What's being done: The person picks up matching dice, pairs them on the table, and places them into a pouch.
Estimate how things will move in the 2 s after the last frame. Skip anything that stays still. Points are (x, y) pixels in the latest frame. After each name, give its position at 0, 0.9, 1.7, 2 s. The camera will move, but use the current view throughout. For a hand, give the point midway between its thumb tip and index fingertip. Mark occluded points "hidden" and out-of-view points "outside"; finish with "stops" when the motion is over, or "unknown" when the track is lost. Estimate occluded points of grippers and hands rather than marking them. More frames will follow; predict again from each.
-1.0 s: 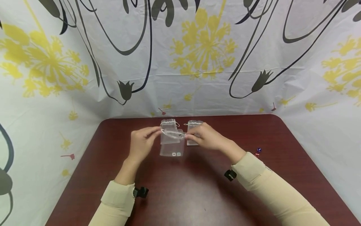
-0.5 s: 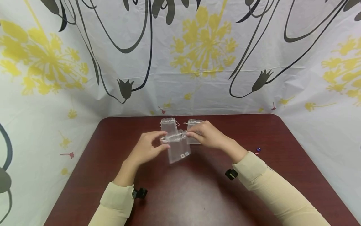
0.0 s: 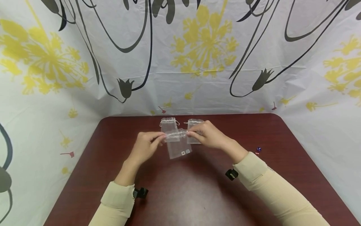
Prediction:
sheer drawstring pouch with white dice: (178, 144) (166, 141) (149, 138) (143, 135)
left hand: (168, 136) (148, 129) (130, 129) (125, 127)
right hand: (191, 136) (192, 133) (177, 130) (169, 129)

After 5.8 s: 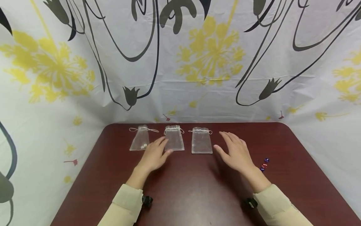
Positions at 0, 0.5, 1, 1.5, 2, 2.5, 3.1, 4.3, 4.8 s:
red die: hidden hidden (258, 179) (258, 179) (258, 179) (258, 179) (259, 180) (230, 161) (204, 168)
left hand: (173, 144) (178, 152) (178, 155) stops
right hand: (221, 139) (236, 144) (260, 148) (262, 166) (258, 172) (257, 180) (259, 180) (231, 163) (204, 170)

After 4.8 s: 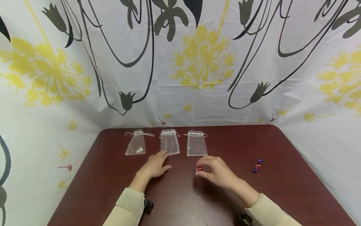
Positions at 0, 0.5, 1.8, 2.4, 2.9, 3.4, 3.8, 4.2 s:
red die: (199, 169) (187, 175) (187, 184) stops
right hand: (199, 170) (187, 178) (195, 172) (218, 157) (237, 155) (259, 148) (262, 156) (259, 162)

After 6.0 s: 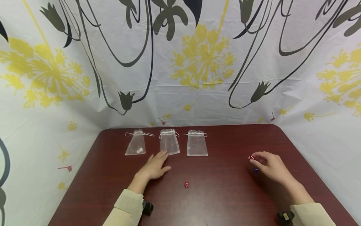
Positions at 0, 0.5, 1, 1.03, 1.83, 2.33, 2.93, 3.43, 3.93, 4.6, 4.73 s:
red die: (251, 158) (243, 155) (236, 157) (234, 157) (205, 170) (199, 184) stops
right hand: (254, 160) (247, 157) (239, 159) (237, 160) (207, 172) (202, 187) (202, 181) (201, 158) (197, 155) stops

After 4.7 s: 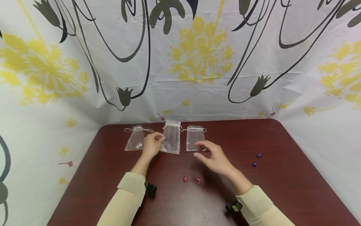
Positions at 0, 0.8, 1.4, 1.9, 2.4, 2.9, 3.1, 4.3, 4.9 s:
sheer white drawstring pouch: (171, 137) (181, 147) (182, 148) (183, 148) (182, 150) (179, 156) (181, 156) (172, 150) (170, 147)
left hand: (168, 137) (175, 148) (176, 150) (172, 141) (174, 140) (177, 143) (179, 144) (166, 143) (163, 142)
right hand: (198, 150) (199, 143) (196, 136) (195, 141) (196, 139) (189, 144) (189, 144) (190, 150) (186, 175)

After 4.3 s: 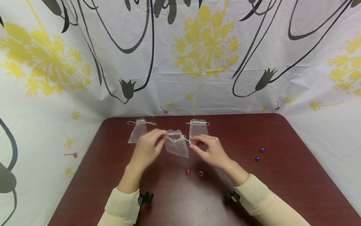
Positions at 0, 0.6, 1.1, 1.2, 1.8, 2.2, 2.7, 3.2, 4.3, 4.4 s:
red die: (188, 172) (188, 172) (188, 172) (188, 172) (190, 163) (194, 146) (189, 135) hidden (180, 157) (179, 158)
left hand: (170, 137) (167, 136) (169, 137) (170, 138) (169, 139) (170, 139) (173, 140) (178, 141) (174, 141) (174, 141)
right hand: (194, 145) (189, 169) (191, 175) (191, 174) (192, 165) (197, 149) (192, 137) (187, 133) (205, 148) (204, 153)

